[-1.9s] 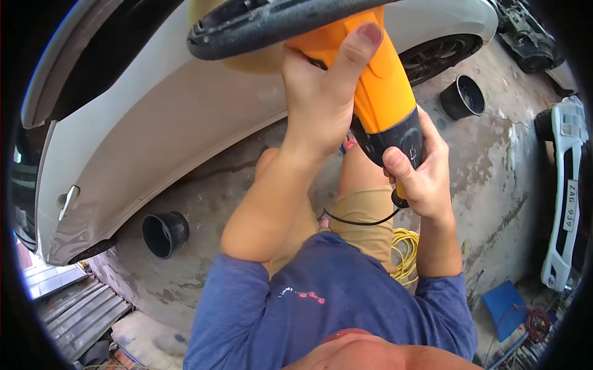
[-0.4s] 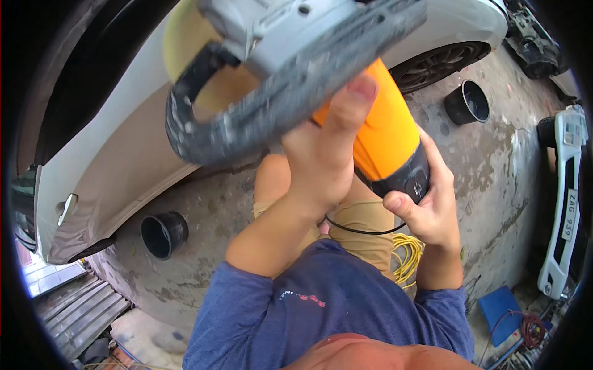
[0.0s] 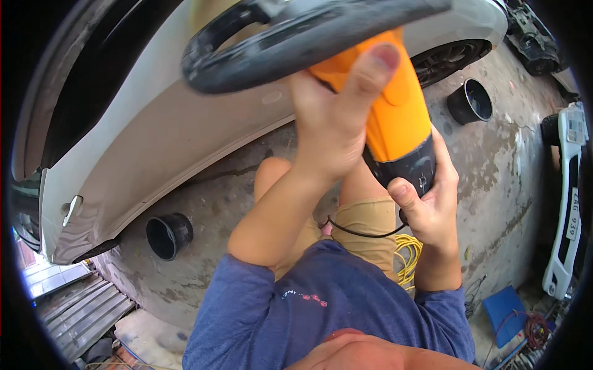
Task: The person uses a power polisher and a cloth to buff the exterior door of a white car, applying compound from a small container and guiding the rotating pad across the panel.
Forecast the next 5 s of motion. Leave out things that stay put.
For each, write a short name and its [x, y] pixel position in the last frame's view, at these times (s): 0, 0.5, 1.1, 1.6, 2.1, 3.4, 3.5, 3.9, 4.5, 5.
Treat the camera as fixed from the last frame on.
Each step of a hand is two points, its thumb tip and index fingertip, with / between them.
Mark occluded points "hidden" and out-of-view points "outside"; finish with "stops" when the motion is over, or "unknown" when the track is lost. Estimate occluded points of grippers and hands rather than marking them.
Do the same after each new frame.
orange power polisher with wool pad: [357, 60] [314, 81] [297, 112] [377, 83] [198, 184] [171, 192] [143, 201] [177, 170] [263, 107] [170, 186]
left hand: [373, 57]/[372, 40] [339, 78]/[331, 56] [305, 115]/[315, 80] [403, 90]/[394, 65] [175, 203]/[183, 149] [144, 208]/[159, 161] [119, 217]/[132, 170] [140, 186]/[162, 135] [234, 91]/[257, 60] [143, 186]/[151, 152]
right hand: [389, 186]/[412, 118] [358, 201]/[386, 120] [344, 211]/[373, 133] [371, 184]/[385, 141] [256, 241]/[269, 174] [228, 243]/[236, 179] [209, 247]/[207, 182] [238, 236]/[254, 162] [308, 203]/[338, 129] [232, 253]/[244, 183]

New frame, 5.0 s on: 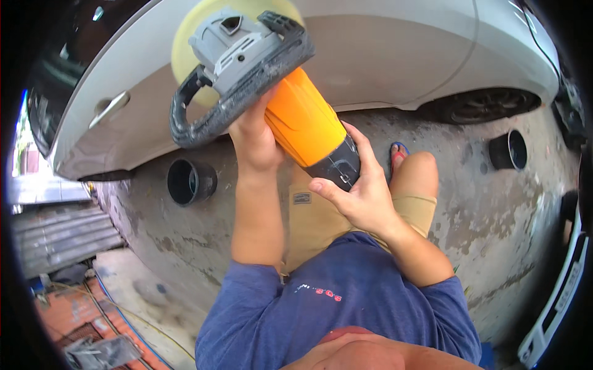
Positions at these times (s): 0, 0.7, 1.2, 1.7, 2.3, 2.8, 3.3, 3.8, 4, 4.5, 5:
orange power polisher with wool pad: [278, 94] [237, 75] [216, 75] [280, 79] [303, 114] [280, 118] [315, 154] [361, 97] [362, 106] [362, 102] [394, 101]
left hand: [256, 78]/[272, 57] [215, 55]/[226, 38] [207, 56]/[224, 33] [274, 52]/[282, 44] [296, 121]/[272, 78] [271, 128]/[254, 86] [294, 175]/[311, 117] [367, 124]/[348, 77] [317, 122]/[267, 113] [351, 62]/[307, 53] [400, 19]/[358, 25]
right hand: [311, 186]/[342, 127] [238, 188]/[291, 128] [212, 196]/[265, 136] [260, 190]/[312, 142] [297, 210]/[324, 171] [289, 224]/[302, 187] [297, 244]/[305, 217] [333, 213]/[349, 182] [342, 208]/[362, 160] [363, 199]/[380, 144] [384, 202]/[395, 146]

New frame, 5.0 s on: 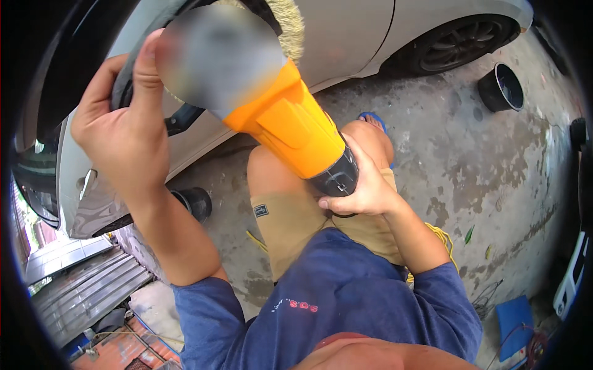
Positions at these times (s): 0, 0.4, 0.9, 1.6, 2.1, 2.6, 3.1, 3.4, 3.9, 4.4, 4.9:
orange power polisher with wool pad: [267, 104] [268, 133] [263, 174] [249, 211] [257, 183] [245, 62] [240, 82] [229, 92] [275, 36] [262, 51] [206, 151]
left hand: [164, 41]/[155, 71] [282, 179]/[230, 176] [257, 252]/[227, 226] [164, 225]/[200, 217] [281, 254]/[284, 165] [280, 80]/[285, 40] [273, 92]/[263, 47] [224, 101]/[241, 52] [277, 37]/[321, 20] [270, 55]/[285, 21] [189, 166]/[202, 115]
right hand: [324, 207]/[327, 136] [321, 230]/[324, 158] [319, 243]/[329, 178] [307, 246]/[306, 201] [323, 251]/[327, 183] [323, 203]/[337, 103] [323, 210]/[326, 110] [328, 213]/[326, 117] [352, 184]/[350, 83] [356, 197]/[355, 89] [289, 242]/[281, 151]

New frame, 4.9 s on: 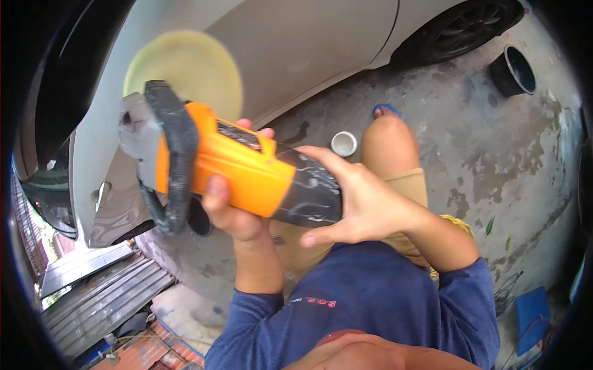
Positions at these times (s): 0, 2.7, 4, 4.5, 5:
orange power polisher with wool pad: [218, 157] [214, 210] [253, 140] [216, 104] [206, 131]
left hand: [201, 175]/[212, 119] [209, 218]/[223, 173] [264, 189]/[235, 141] [222, 134]/[209, 103] [206, 162]/[194, 114]

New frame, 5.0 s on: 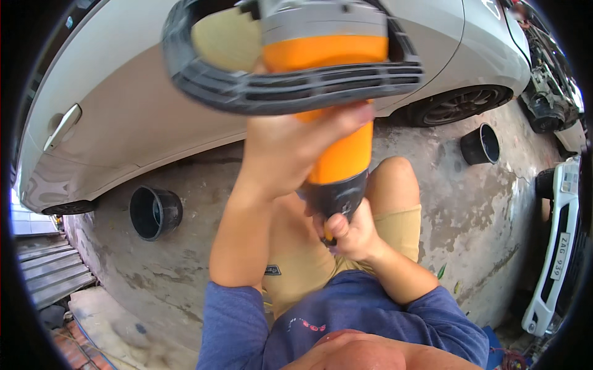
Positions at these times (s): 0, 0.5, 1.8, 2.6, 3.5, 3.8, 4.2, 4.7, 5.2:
orange power polisher with wool pad: [329, 88] [153, 62] outside [135, 16] [149, 36] [145, 31] [174, 33] [176, 63] [229, 88]
left hand: [358, 113]/[350, 62] [147, 44]/[193, 27] outside [146, 10]/outside [128, 42]/[154, 25] [137, 34]/[170, 18] [166, 35]/[191, 24] [180, 55]/[207, 30] [236, 108]/[249, 82]
right hand: [336, 222]/[313, 196] [137, 210]/[150, 168] [50, 136]/[63, 148] [47, 157]/[61, 168] [60, 181]/[76, 169] [61, 178]/[77, 175] [82, 173]/[96, 176] [94, 191]/[106, 188] [181, 238]/[192, 217]

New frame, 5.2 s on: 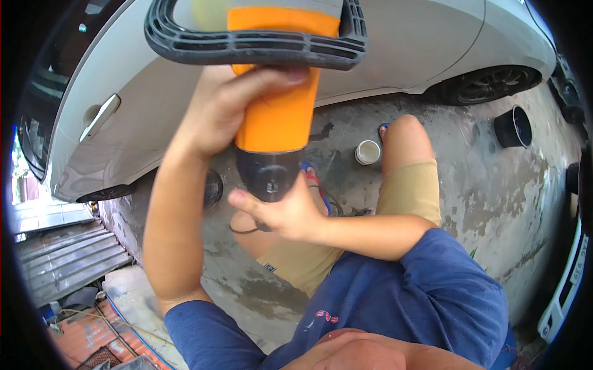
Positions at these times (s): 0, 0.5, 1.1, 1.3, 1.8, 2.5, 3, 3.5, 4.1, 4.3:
orange power polisher with wool pad: [278, 65] [342, 65] [416, 58] [423, 51] [410, 54] [300, 180] [247, 220] [243, 215] [259, 203] [256, 198]
left hand: [289, 80]/[296, 60] [363, 72]/[362, 51] [447, 78]/[437, 53] [462, 64]/[451, 50] [445, 72]/[440, 58] [309, 210]/[300, 152] [248, 229]/[239, 201] [242, 233]/[238, 198] [270, 217]/[255, 182] [264, 213]/[254, 178]
right hand: [233, 199]/[243, 181] [335, 202]/[335, 177] [413, 193]/[403, 149] [423, 184]/[411, 145] [424, 190]/[409, 147] [394, 226]/[378, 197] [405, 165]/[395, 153] [394, 158]/[385, 149] [385, 149]/[377, 139] [382, 91]/[370, 71]

